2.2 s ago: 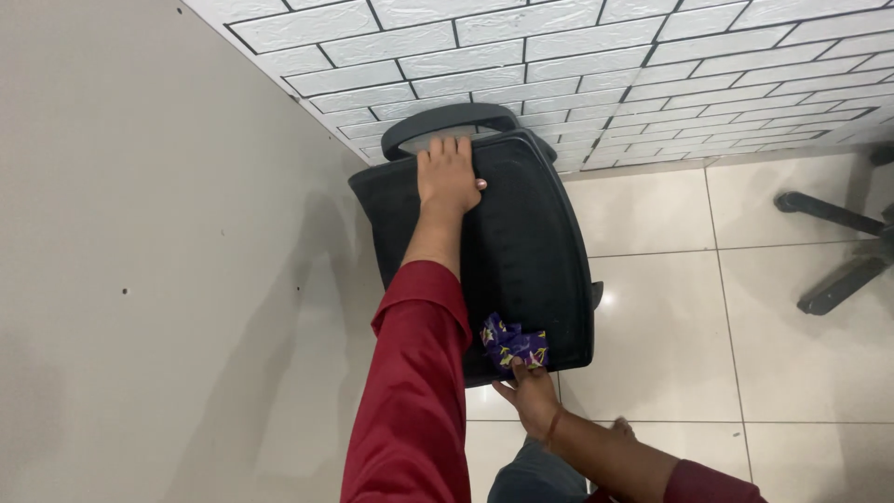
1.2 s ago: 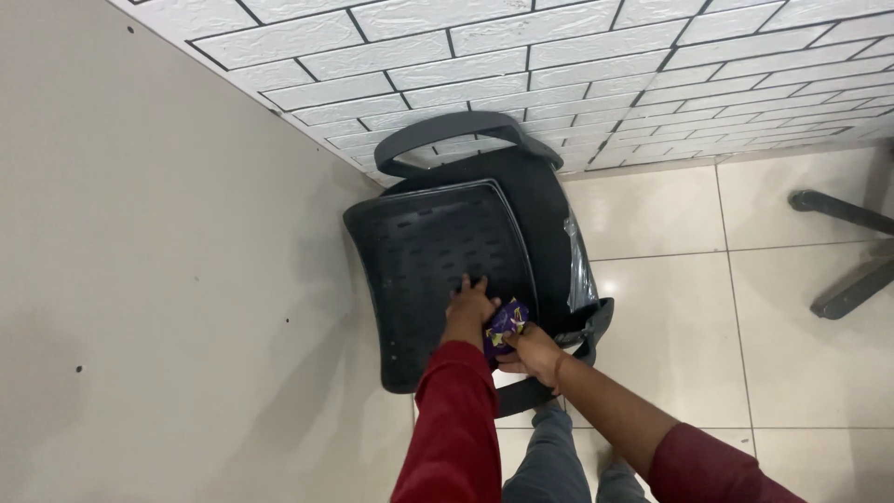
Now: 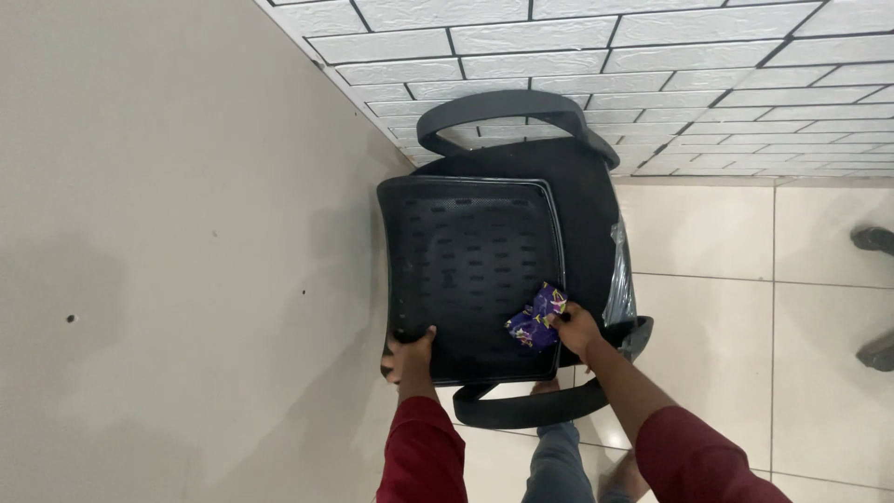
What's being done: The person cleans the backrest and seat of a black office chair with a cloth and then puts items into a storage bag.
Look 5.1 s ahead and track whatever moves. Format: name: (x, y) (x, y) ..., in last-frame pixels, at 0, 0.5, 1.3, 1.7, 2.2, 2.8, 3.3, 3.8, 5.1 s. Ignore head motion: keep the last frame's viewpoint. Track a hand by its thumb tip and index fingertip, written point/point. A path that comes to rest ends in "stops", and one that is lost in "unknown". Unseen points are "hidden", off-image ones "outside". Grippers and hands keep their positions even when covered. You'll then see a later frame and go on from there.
purple floral cloth: (536, 317) (554, 291) (610, 279) (621, 273) (606, 275) (585, 258) (624, 208) (819, 209) outside
detached black mesh chair backrest: (472, 277) (484, 260) (523, 220) (550, 206) (538, 214) (535, 209) (510, 254) (510, 254) hidden
left hand: (435, 329)/(386, 343) (425, 321)/(415, 370) (429, 328)/(449, 341) (454, 299)/(472, 320) (459, 307)/(451, 332) (538, 259)/(522, 222) (613, 204)/(607, 201) (793, 215)/(798, 171) outside
right hand: (548, 316)/(552, 308) (568, 286)/(578, 284) (623, 273)/(631, 264) (639, 273)/(650, 270) (623, 270)/(635, 265) (600, 250)/(611, 237) (632, 218)/(635, 213) (801, 265)/outside outside

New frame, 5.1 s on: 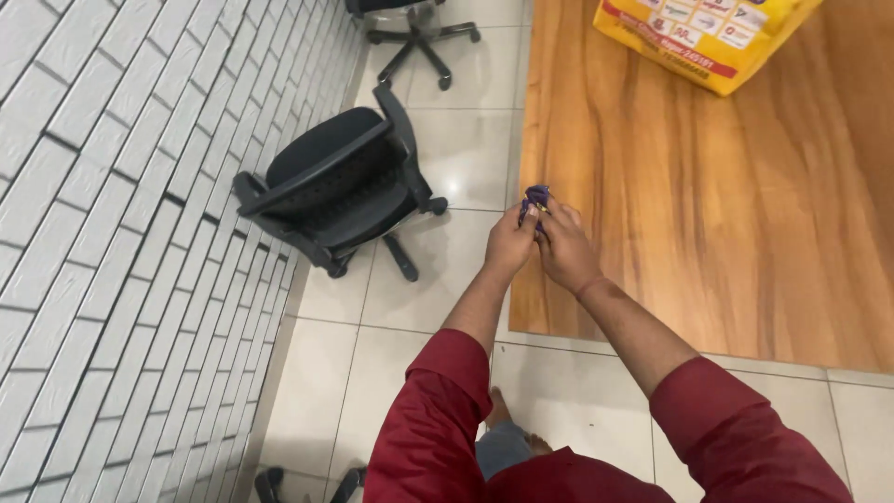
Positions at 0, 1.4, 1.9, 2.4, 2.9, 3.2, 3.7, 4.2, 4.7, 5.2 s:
purple floral cloth: (535, 204) (730, 225) (830, 232) outside outside outside outside outside outside outside
folded orange bag: hidden outside outside outside outside outside outside outside outside (887, 152)
left hand: (535, 210)/(531, 206) (738, 234)/(726, 224) (811, 238)/(800, 215) outside outside outside outside outside (891, 142)/outside (764, 146)/(772, 175)
right hand: (538, 234)/(532, 210) (737, 253)/(741, 210) (831, 260)/(857, 211) outside outside outside outside outside outside (873, 140)/(849, 122)

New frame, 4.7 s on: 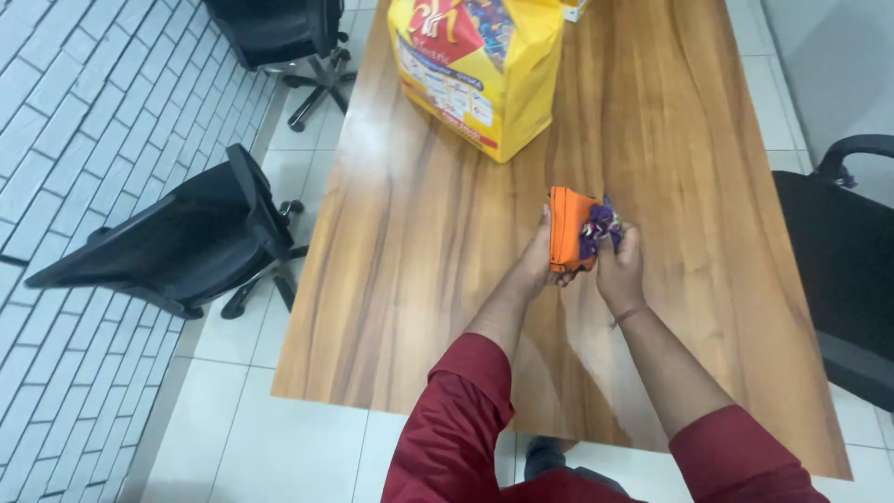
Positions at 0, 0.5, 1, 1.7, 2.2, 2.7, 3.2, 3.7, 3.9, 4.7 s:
purple floral cloth: (601, 229) (491, 195) (445, 188) (329, 152) (170, 244) (137, 361) (106, 469) outside outside (189, 482)
folded orange bag: (571, 229) (419, 221) (361, 209) (223, 169) outside outside outside outside outside outside
left hand: (541, 208)/(589, 240) (424, 198)/(457, 225) (395, 180)/(396, 196) (249, 177)/(282, 158) (114, 286)/(148, 262) (50, 380)/(89, 371) outside/(32, 485) outside outside outside
right hand: (600, 237)/(605, 223) (468, 206)/(472, 187) (422, 198)/(429, 179) (323, 168)/(316, 157) (173, 254)/(167, 234) (97, 361)/(81, 344) (63, 458)/(25, 457) outside outside (127, 501)/outside

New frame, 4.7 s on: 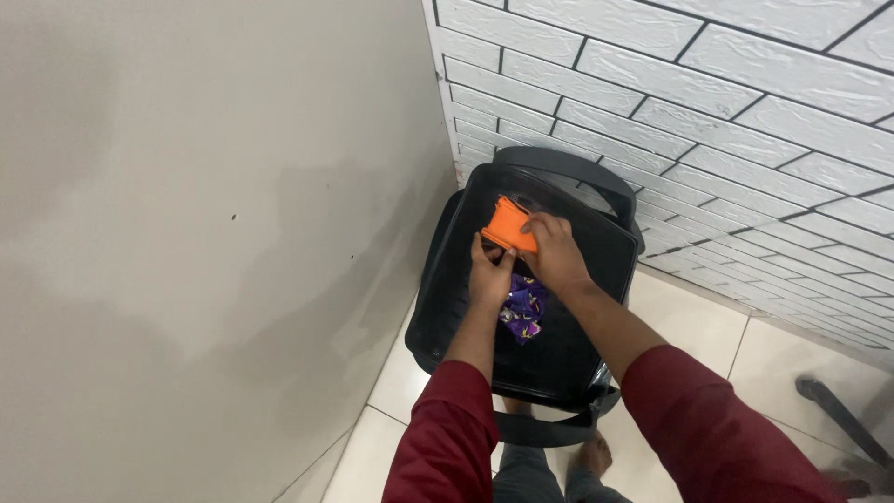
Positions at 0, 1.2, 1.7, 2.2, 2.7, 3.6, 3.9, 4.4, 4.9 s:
purple floral cloth: (522, 306) (542, 273) (672, 323) (877, 489) outside outside outside outside outside
folded orange bag: (511, 226) (467, 275) (467, 275) (467, 275) hidden hidden hidden hidden hidden
left hand: (514, 251)/(474, 233) (524, 208)/(523, 222) (678, 275)/(669, 278) outside outside outside outside outside outside
right hand: (522, 255)/(525, 229) (546, 252)/(543, 240) (668, 336)/(676, 323) outside outside outside outside outside outside

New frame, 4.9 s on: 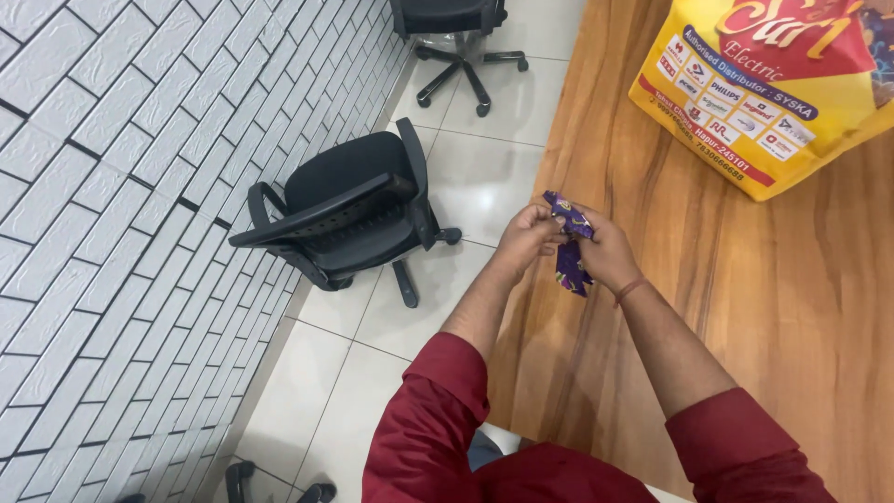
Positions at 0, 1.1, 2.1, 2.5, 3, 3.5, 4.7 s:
purple floral cloth: (570, 242) (538, 199) (460, 195) (430, 212) (424, 251) (462, 244) (476, 310)
black office chair with mesh back: (346, 210) (376, 170) (387, 148) (379, 160) (382, 179) (382, 181) (451, 192)
left hand: (560, 219)/(560, 220) (480, 185)/(457, 163) (431, 227)/(432, 208) (394, 228)/(381, 227) (376, 244)/(374, 244) (383, 234)/(375, 244) (383, 208)/(380, 207)
right hand: (571, 229)/(561, 203) (539, 194)/(535, 187) (469, 196)/(460, 186) (440, 216)/(428, 201) (442, 254)/(425, 245) (476, 244)/(460, 235) (485, 301)/(485, 293)

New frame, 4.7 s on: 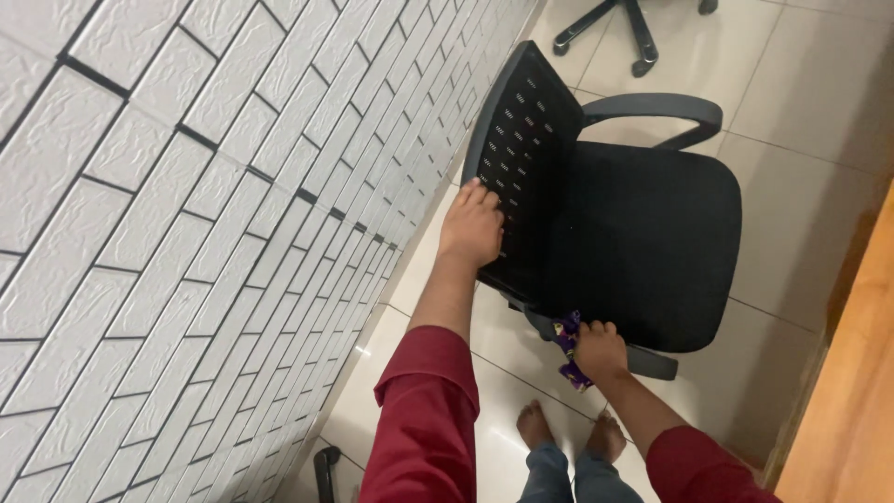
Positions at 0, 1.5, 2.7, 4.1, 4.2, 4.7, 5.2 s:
purple floral cloth: (570, 347) (519, 216) (506, 180) (500, 251) (510, 228) (617, 168) (544, 278)
black office chair with mesh back: (608, 231) (635, 262) (581, 255) (576, 229) (581, 221) (588, 239) (581, 245)
left hand: (500, 230)/(496, 222) (484, 227)/(477, 204) (416, 244)/(398, 232) (497, 219)/(493, 180) (498, 229)/(496, 188) (538, 302)/(531, 267) (539, 319)/(522, 288)
right hand: (586, 341)/(587, 327) (503, 221)/(520, 186) (480, 207)/(499, 189) (478, 252)/(494, 215) (498, 231)/(504, 203) (615, 183)/(627, 142) (552, 298)/(530, 278)

